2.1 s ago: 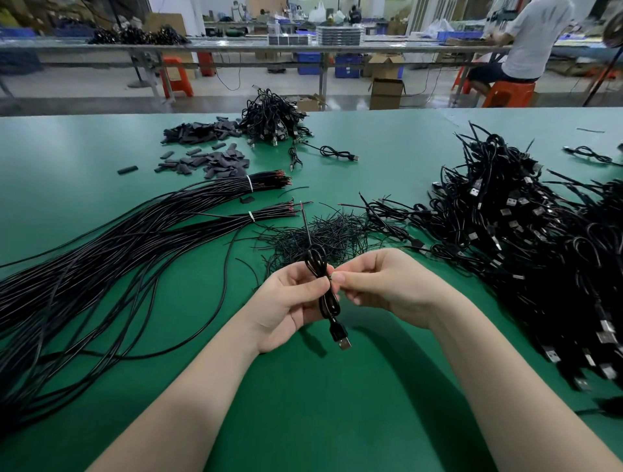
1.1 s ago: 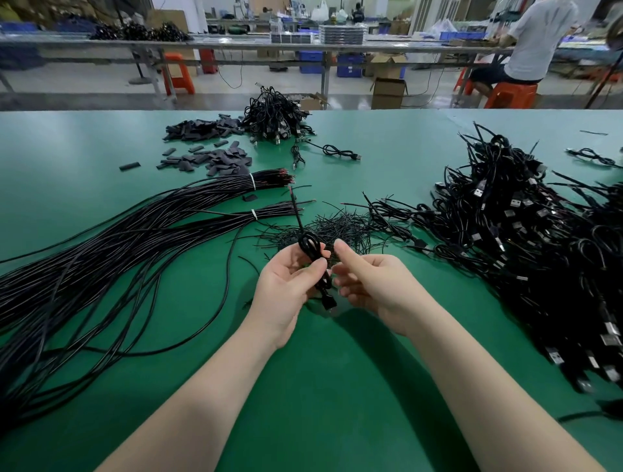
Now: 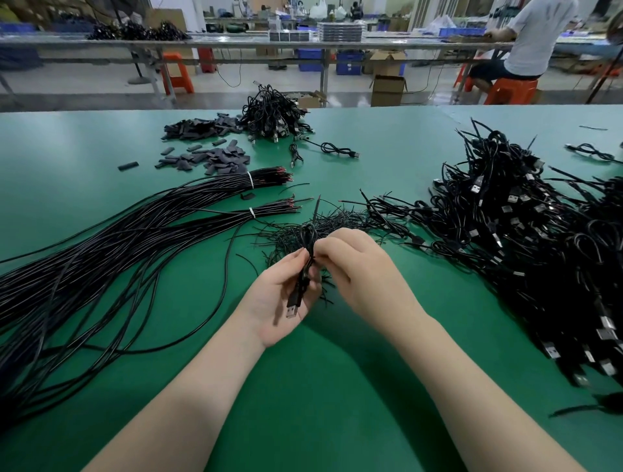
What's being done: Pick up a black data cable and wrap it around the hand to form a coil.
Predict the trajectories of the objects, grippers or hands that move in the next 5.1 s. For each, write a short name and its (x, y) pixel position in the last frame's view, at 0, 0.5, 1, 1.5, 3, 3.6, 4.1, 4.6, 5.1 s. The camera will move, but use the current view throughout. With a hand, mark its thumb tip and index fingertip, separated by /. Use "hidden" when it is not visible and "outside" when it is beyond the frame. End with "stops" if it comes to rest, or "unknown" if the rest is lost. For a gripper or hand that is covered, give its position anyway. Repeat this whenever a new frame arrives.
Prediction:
black USB data cable: (306, 263) (317, 261) (320, 264) (309, 262) (317, 262) (378, 209) (611, 181) hidden hidden
black USB data cable: hidden hidden hidden hidden hidden hidden hidden (175, 210) (91, 166)
left hand: (310, 255)/(317, 254) (325, 264)/(327, 246) (326, 267)/(326, 249) (315, 256)/(320, 256) (317, 258)/(327, 252) (317, 249)/(338, 247) (315, 255)/(333, 247) (207, 202)/(212, 184) (101, 168)/(111, 175)
right hand: (324, 253)/(320, 252) (320, 250)/(326, 266) (322, 260)/(323, 265) (326, 256)/(321, 256) (320, 261)/(319, 256) (369, 209)/(363, 204) (598, 186)/outside (372, 278)/(371, 275) (377, 281)/(371, 279)

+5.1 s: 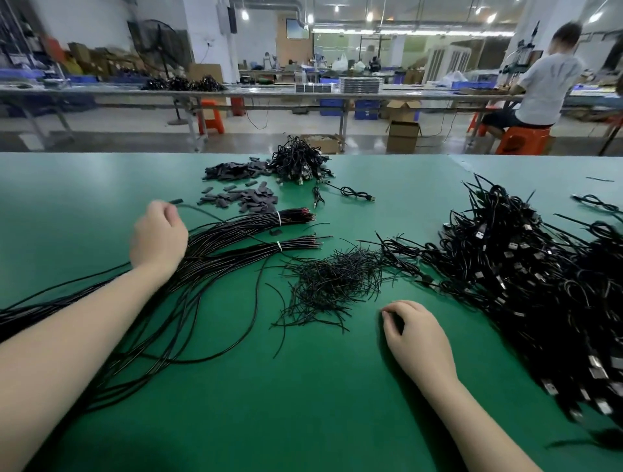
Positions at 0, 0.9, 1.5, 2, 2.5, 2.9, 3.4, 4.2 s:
black USB data cable: (161, 206) (119, 295) (274, 225) (339, 311) (344, 307) (325, 280) (317, 259) (334, 229)
left hand: (168, 208)/(173, 214) (115, 309)/(134, 314) (166, 261)/(184, 260) (336, 198)/(346, 211) (329, 209)/(366, 232) (363, 262)/(357, 307) (341, 217)/(352, 256) (323, 199)/(363, 210)
right hand: (389, 313)/(384, 311) (258, 208)/(258, 210) unknown

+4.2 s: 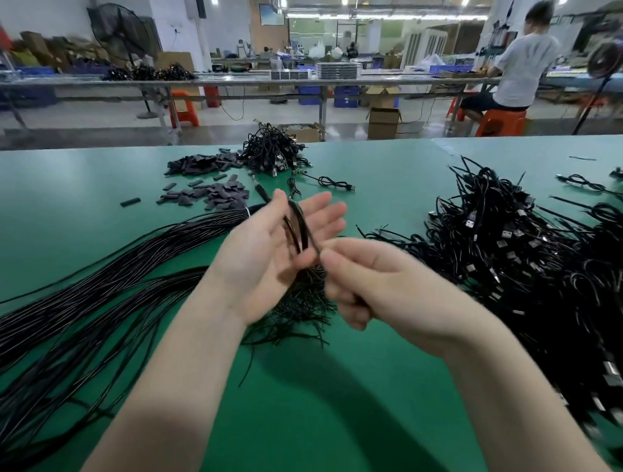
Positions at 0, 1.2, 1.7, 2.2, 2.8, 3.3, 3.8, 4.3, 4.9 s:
black USB data cable: (300, 229) (361, 324) (341, 353) (280, 277) (297, 286) (312, 294) (376, 341) (299, 286) (304, 288)
black twist tie: hidden hidden hidden hidden (320, 284) (316, 288) (371, 331) (307, 292) (308, 295)
left hand: (286, 192)/(336, 203) (351, 326)/(371, 286) (313, 341)/(308, 355) (277, 286)/(288, 300) (298, 295)/(297, 316) (317, 299)/(308, 314) (361, 340)/(345, 359) (293, 284)/(305, 312) (299, 289)/(310, 304)
right hand: (318, 252)/(304, 277) (340, 320)/(355, 342) (323, 333)/(333, 370) (315, 311)/(317, 293) (324, 283)/(323, 283) (319, 283)/(319, 285) (366, 334)/(367, 329) (310, 292)/(314, 300) (311, 300)/(307, 304)

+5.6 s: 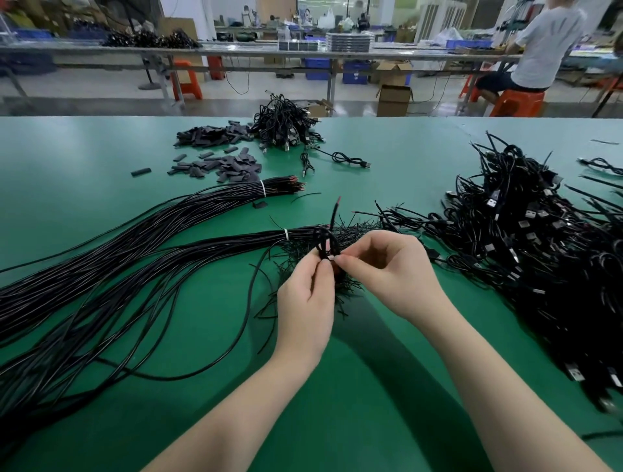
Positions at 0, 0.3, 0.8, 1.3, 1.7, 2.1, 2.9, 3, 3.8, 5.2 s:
black USB data cable: (328, 256) (318, 262) (319, 264) (317, 276) (314, 274) (317, 275) (318, 277) (319, 276) (335, 272) (337, 274)
black twist tie: (331, 257) (330, 267) (333, 265) (326, 264) (324, 260) (329, 263) (325, 262) (327, 262) (342, 271) (342, 270)
left hand: (327, 259)/(345, 250) (324, 253)/(341, 261) (324, 259)/(337, 266) (324, 251)/(331, 274) (321, 256)/(334, 262) (328, 256)/(333, 267) (321, 256)/(331, 265) (320, 257)/(330, 263) (346, 268)/(339, 268) (346, 271)/(353, 267)
right hand: (336, 259)/(345, 265) (334, 271)/(339, 275) (326, 275)/(329, 266) (325, 270)/(326, 271) (320, 268)/(324, 266) (322, 267)/(328, 263) (325, 264)/(329, 258) (328, 262)/(332, 255) (336, 276)/(338, 277) (336, 258)/(347, 289)

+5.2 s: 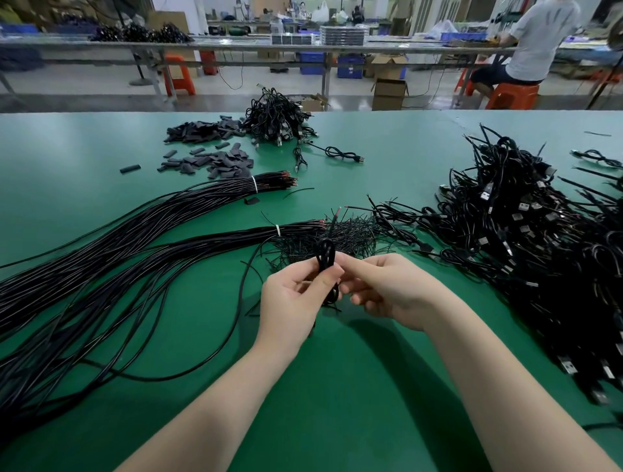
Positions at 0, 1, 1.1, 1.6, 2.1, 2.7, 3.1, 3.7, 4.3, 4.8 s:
black USB data cable: (328, 271) (327, 272) (323, 268) (309, 261) (315, 266) (301, 275) (317, 275) (317, 281) (326, 259) outside
black twist tie: (333, 266) (334, 275) (329, 269) (315, 257) (323, 264) (308, 259) (318, 257) (323, 273) hidden hidden
left hand: (337, 267)/(344, 262) (339, 273)/(336, 266) (332, 268)/(333, 262) (311, 256)/(314, 254) (325, 271)/(321, 262) (310, 247)/(317, 260) (317, 253)/(337, 262) (320, 271)/(330, 269) (329, 284)/(314, 253) (318, 278)/(335, 270)
right hand: (327, 254)/(338, 285) (333, 280)/(336, 281) (327, 275)/(335, 274) (316, 247)/(323, 279) (319, 262)/(322, 271) (329, 262)/(318, 262) (327, 258)/(318, 257) (320, 270)/(320, 252) (323, 264)/(319, 278) outside

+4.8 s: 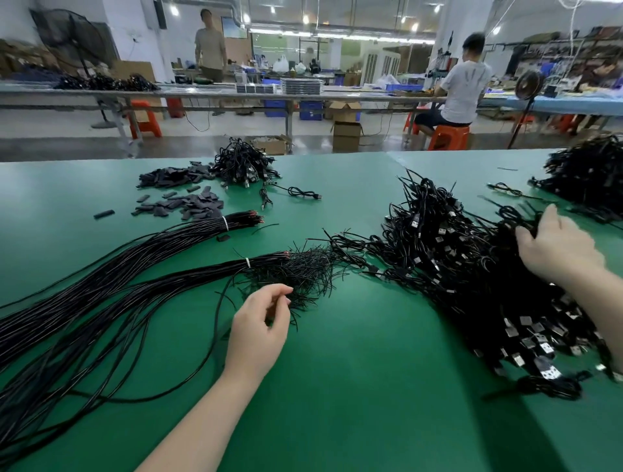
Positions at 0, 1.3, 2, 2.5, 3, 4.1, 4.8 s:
black USB data cable: hidden (103, 235) (152, 249) (261, 254) (270, 344) (280, 289) (285, 238)
left hand: (283, 298)/(295, 290) (128, 230)/(125, 234) (163, 247)/(164, 250) (123, 313)/(143, 309) (251, 204)/(259, 208) (310, 253)/(320, 310) (266, 202)/(309, 211)
right hand: (528, 225)/(557, 215) (320, 300)/(326, 276) (193, 288)/(195, 245) unknown

